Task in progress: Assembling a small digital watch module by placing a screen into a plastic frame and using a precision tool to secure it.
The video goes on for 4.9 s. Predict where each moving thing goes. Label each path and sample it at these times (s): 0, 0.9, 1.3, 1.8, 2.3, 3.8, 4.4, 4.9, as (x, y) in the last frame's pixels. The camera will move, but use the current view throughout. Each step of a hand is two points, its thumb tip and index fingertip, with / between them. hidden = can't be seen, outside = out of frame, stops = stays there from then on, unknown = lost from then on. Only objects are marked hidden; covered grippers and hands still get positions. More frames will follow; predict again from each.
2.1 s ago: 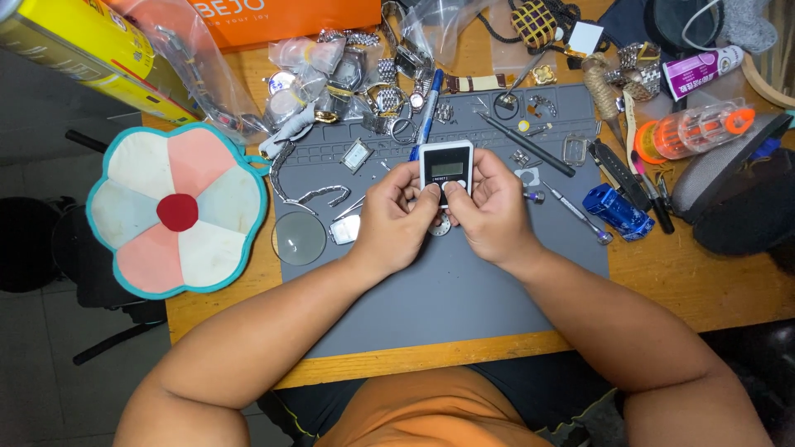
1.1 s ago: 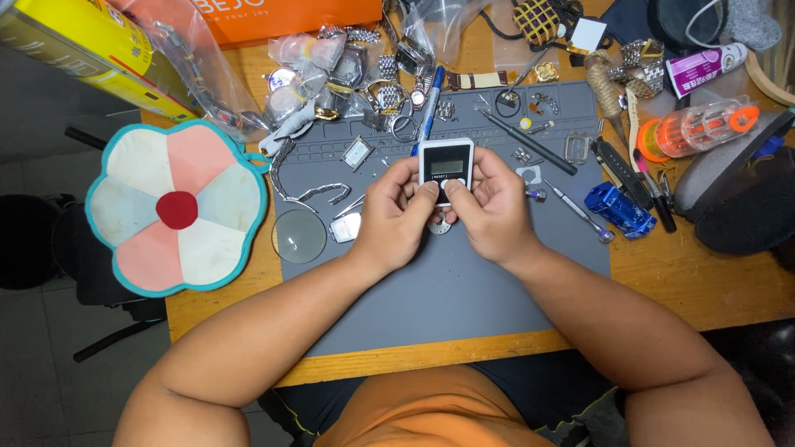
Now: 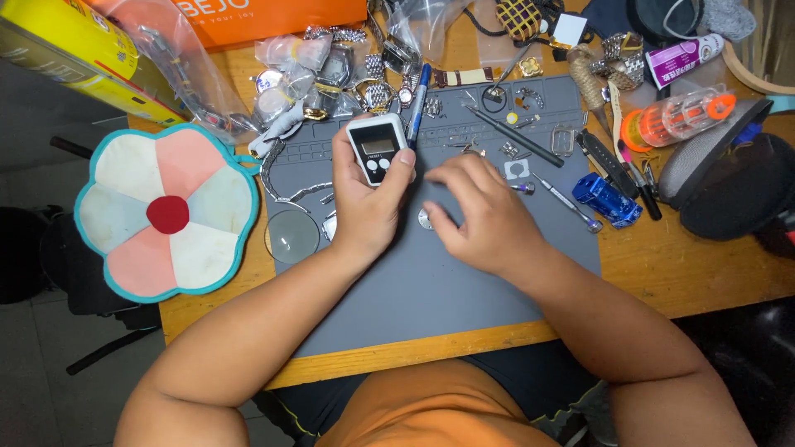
white digital timer body: (378, 149) (391, 165) (421, 174) (420, 173) (391, 165) (417, 175) stops
black plastic back cover: hidden hidden hidden hidden (395, 168) (418, 184) stops
silver screwdriver with purple band: (519, 187) (519, 187) (519, 187) (519, 187) (481, 183) (450, 170) (511, 133) (452, 171)
left hand: (405, 152)/(371, 120) (418, 178)/(398, 140) (434, 182)/(439, 152) (429, 181)/(444, 157) (366, 149)/(426, 159) (399, 163)/(442, 147) (393, 161)/(439, 144) (401, 166)/(441, 148)
right hand: (428, 202)/(426, 174) (472, 175)/(473, 151) (586, 204)/(579, 187) (565, 198)/(559, 193) (500, 185)/(495, 186) (484, 183)/(458, 172) (517, 150)/(496, 149) (475, 185)/(459, 169)

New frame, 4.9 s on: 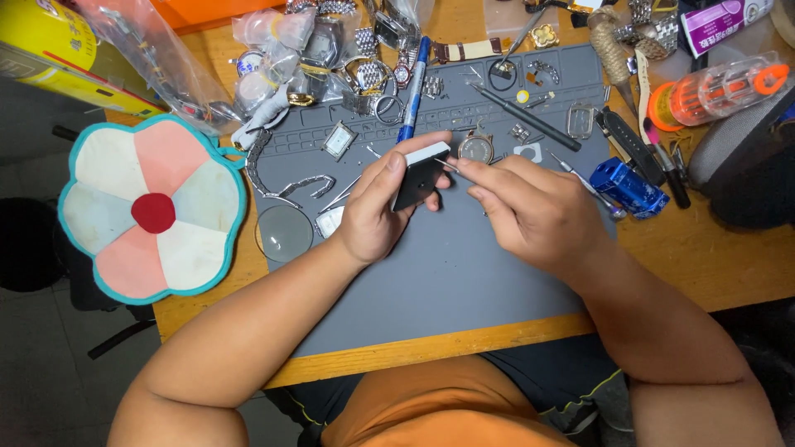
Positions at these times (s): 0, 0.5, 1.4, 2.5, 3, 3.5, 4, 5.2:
white digital timer body: (420, 168) (442, 175) (445, 185) (419, 164) (428, 169) (434, 173) (442, 178) (440, 187)
black plastic back cover: (420, 181) hidden hidden (418, 181) (425, 184) (430, 188) (438, 196) (459, 196)
silver screwdriver with purple band: (455, 168) (473, 182) (477, 188) (479, 189) (503, 196) (517, 190) (531, 195) (509, 225)
left hand: (398, 161)/(444, 138) (434, 184)/(459, 148) (452, 201)/(465, 155) (406, 159)/(442, 135) (415, 164)/(454, 146) (421, 170)/(460, 153) (430, 175)/(468, 165) (450, 207)/(464, 154)
right hand: (481, 182)/(462, 165) (499, 193)/(473, 181) (499, 198)/(482, 195) (490, 204)/(474, 194) (500, 198)/(503, 189) (513, 189)/(516, 184) (525, 197)/(529, 182) (466, 208)/(465, 176)

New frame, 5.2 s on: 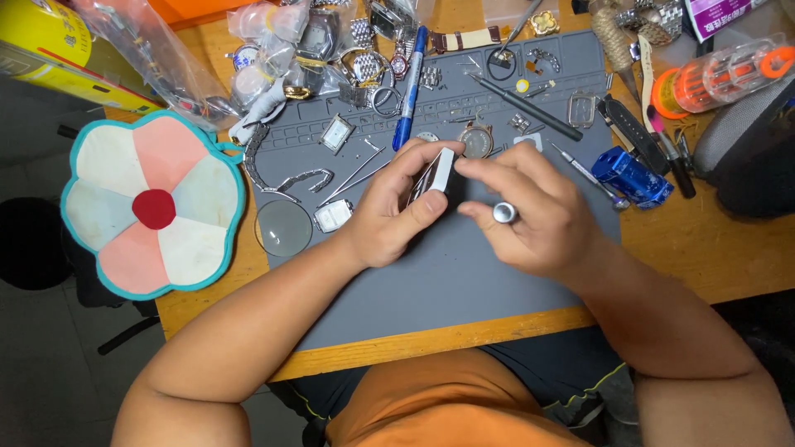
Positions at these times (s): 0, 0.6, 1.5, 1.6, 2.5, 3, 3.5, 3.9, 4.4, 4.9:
white digital timer body: (436, 178) (436, 181) (435, 189) (431, 185) (378, 159) (381, 159) (402, 162) (416, 164) (420, 163) (426, 170)
black plastic back cover: (455, 186) (454, 191) (453, 198) (451, 197) (441, 224) (431, 241) stops
silver screwdriver with purple band: (503, 214) (487, 227) (484, 229) (483, 226) (492, 245) (466, 262) (511, 217) (552, 170) (555, 73) (551, 103)
left hand: (446, 197)/(460, 144) (442, 188)/(460, 164) (444, 198)/(462, 163) (437, 196)/(455, 158) (344, 143)/(395, 107) (344, 138)/(399, 106) (365, 126)/(422, 106) (408, 150)/(437, 126) (412, 157)/(435, 139) (418, 166)/(441, 150)
right hand: (462, 198)/(460, 166) (453, 209)/(452, 181) (467, 202)/(455, 204) (472, 201)/(455, 203) (479, 223)/(471, 230) (474, 254)/(475, 253) (481, 211)/(469, 184) (560, 154)/(539, 159) (557, 109)/(547, 102) (566, 114)/(571, 94)

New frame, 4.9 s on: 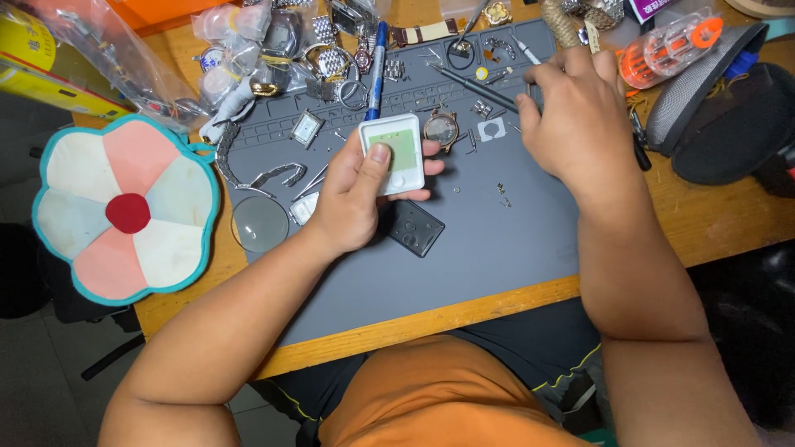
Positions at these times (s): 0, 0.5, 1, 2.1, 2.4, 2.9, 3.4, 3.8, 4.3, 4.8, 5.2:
white digital timer body: (393, 154) (332, 129) (349, 203) (412, 235) (417, 234) (414, 221) (412, 231) (415, 239) (412, 235) (412, 232) (400, 212)
black plastic back cover: (414, 227) (414, 227) (422, 228) (400, 175) (400, 175) (398, 161) (399, 164) (398, 168) (409, 166) (417, 156) (415, 154)
black precision screwdriver: (488, 93) (488, 71) hidden (460, 124) (464, 114) (429, 152) (415, 178) (430, 169) (425, 173) (428, 144) (460, 138)
left hand: (383, 149)/(407, 134) (314, 130)/(330, 95) (355, 247)/(340, 153) (415, 283)/(408, 198) (403, 273)/(417, 206) (409, 258)/(409, 199) (412, 267)/(411, 211) (407, 271)/(407, 229) (406, 266)/(403, 225) (405, 264)/(404, 220) (391, 245)/(393, 187)
right hand: (524, 97)/(528, 78) (523, 99)/(531, 86) (400, 242)/(445, 199) (469, 147)/(488, 158) (474, 140)/(491, 153) (441, 173)/(441, 156) (445, 174)/(434, 173) (437, 182)/(460, 187) (445, 183)/(463, 182) (439, 170)/(468, 163) (446, 155)/(482, 164)

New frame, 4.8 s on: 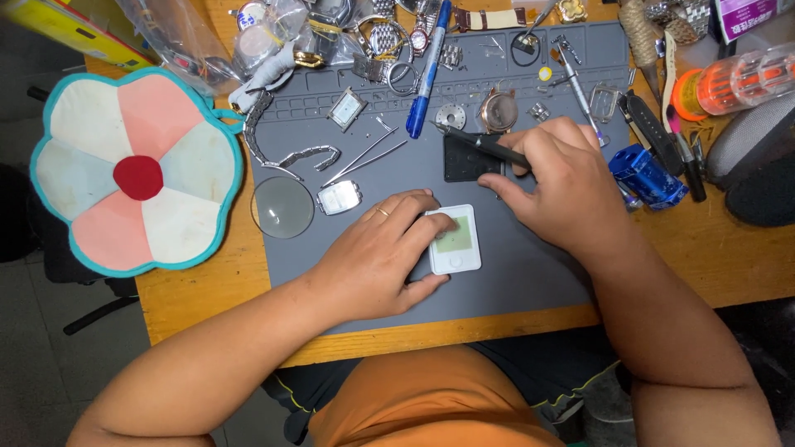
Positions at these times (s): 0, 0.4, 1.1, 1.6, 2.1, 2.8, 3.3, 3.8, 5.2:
white digital timer body: (453, 240) (444, 217) (444, 218) (444, 216) (445, 216) (444, 217) (444, 218) (444, 218) (435, 204)
black precision screwdriver: (488, 147) (531, 145) (546, 180) (510, 190) (498, 195) (485, 217) (487, 201) (489, 190) (470, 180)
left hand: (441, 273)/(448, 225) (428, 250)/(443, 189) (441, 253)/(433, 176) (441, 253)/(432, 173) (441, 253)/(432, 173) (441, 255)/(431, 173) (441, 256)/(432, 174) (441, 255)/(432, 173) (430, 236)/(422, 167)
right hand: (488, 175)/(523, 172) (503, 161)/(541, 175) (533, 185)/(532, 162) (507, 199)/(508, 174) (492, 205)/(496, 179) (472, 230)/(480, 205) (468, 204)/(479, 188) (481, 203)/(526, 159) (485, 190)/(494, 161)

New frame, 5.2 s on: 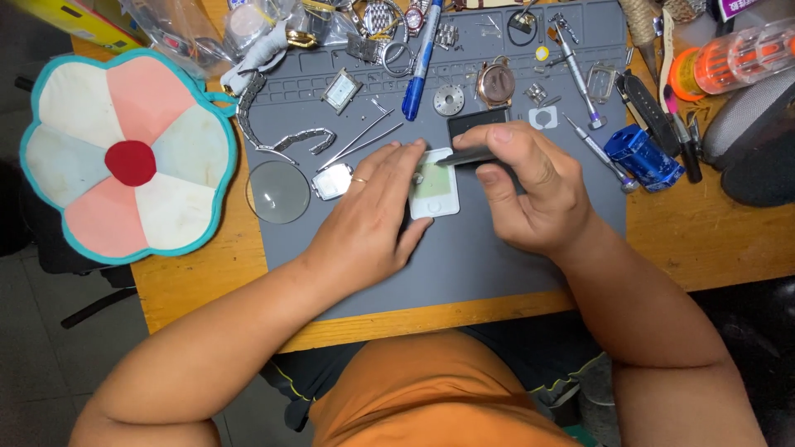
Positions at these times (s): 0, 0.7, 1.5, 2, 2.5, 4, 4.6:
black precision screwdriver: (470, 155) (485, 142) (487, 138) (487, 143) (492, 139) stops
left hand: (429, 217)/(421, 146) (441, 217)/(424, 137) (439, 217)/(439, 178) (439, 217)/(447, 179) stops
right hand: (484, 167)/(494, 134) (473, 156)/(514, 106) (474, 155)/(519, 96) (465, 164)/(522, 108) (476, 162)/(537, 82) (467, 148)/(483, 102) (481, 147)/(508, 86)

